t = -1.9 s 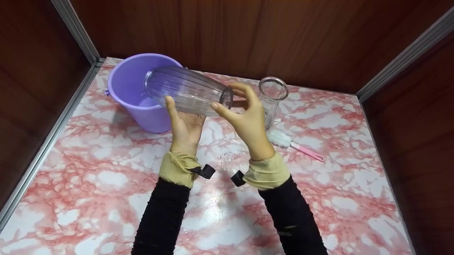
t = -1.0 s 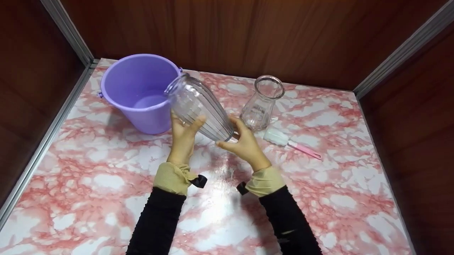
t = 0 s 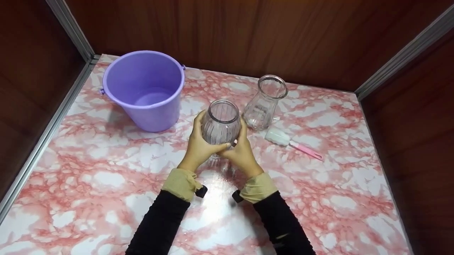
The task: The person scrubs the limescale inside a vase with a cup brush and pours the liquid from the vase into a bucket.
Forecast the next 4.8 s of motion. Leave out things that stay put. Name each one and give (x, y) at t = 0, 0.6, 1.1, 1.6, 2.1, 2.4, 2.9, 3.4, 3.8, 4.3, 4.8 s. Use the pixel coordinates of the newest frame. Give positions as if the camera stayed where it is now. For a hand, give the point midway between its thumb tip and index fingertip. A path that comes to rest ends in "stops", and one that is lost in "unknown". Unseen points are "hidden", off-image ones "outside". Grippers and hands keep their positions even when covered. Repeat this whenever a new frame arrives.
ribbed purple-tinted glass vase: (221, 125) (222, 123) (221, 115) (221, 106) (222, 99) stops
left hand: (222, 125) (221, 121) (220, 112) (219, 104) (220, 97) (220, 94) stops
right hand: (230, 130) (230, 127) (229, 119) (227, 111) (228, 105) (229, 104) (230, 104) (251, 114) (269, 105) (268, 104) (264, 111)

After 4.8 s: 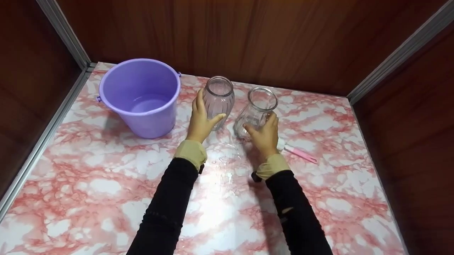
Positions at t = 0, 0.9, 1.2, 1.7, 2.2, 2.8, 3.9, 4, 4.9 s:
clear glass vase with flared mouth: (254, 115) (239, 138) (232, 145) (227, 152) stops
left hand: (217, 99) (216, 100) (216, 100) (210, 108) (227, 138) (237, 143) stops
right hand: (259, 116) (247, 137) (241, 145) (235, 152) (235, 152) (233, 155) (243, 159) (247, 161) (290, 147)

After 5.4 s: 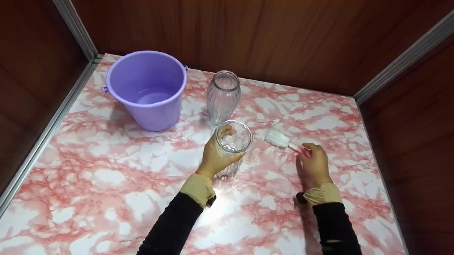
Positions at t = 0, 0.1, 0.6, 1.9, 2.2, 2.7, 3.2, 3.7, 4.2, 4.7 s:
sponge cup brush with pink handle: (292, 145) (292, 145) (291, 146) (288, 131) (288, 131) (295, 137) (296, 130) (290, 131) (263, 133) (246, 135)
right hand: (304, 147) (305, 147) (305, 149) (312, 123) (319, 121) (328, 119) (340, 117) (354, 131) (315, 127) (286, 122)

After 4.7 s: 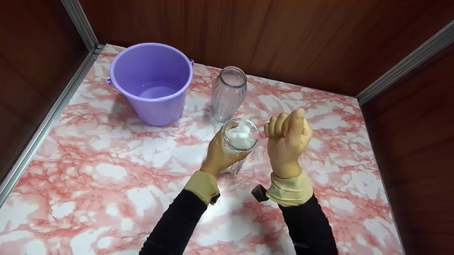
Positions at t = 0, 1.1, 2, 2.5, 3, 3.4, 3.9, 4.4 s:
sponge cup brush with pink handle: (260, 135) (255, 137) (245, 142) (242, 141) (237, 142) (235, 141) stops
right hand: (298, 122) (280, 121) (252, 132) (248, 132) (242, 134) (238, 133) (236, 129) (239, 128)

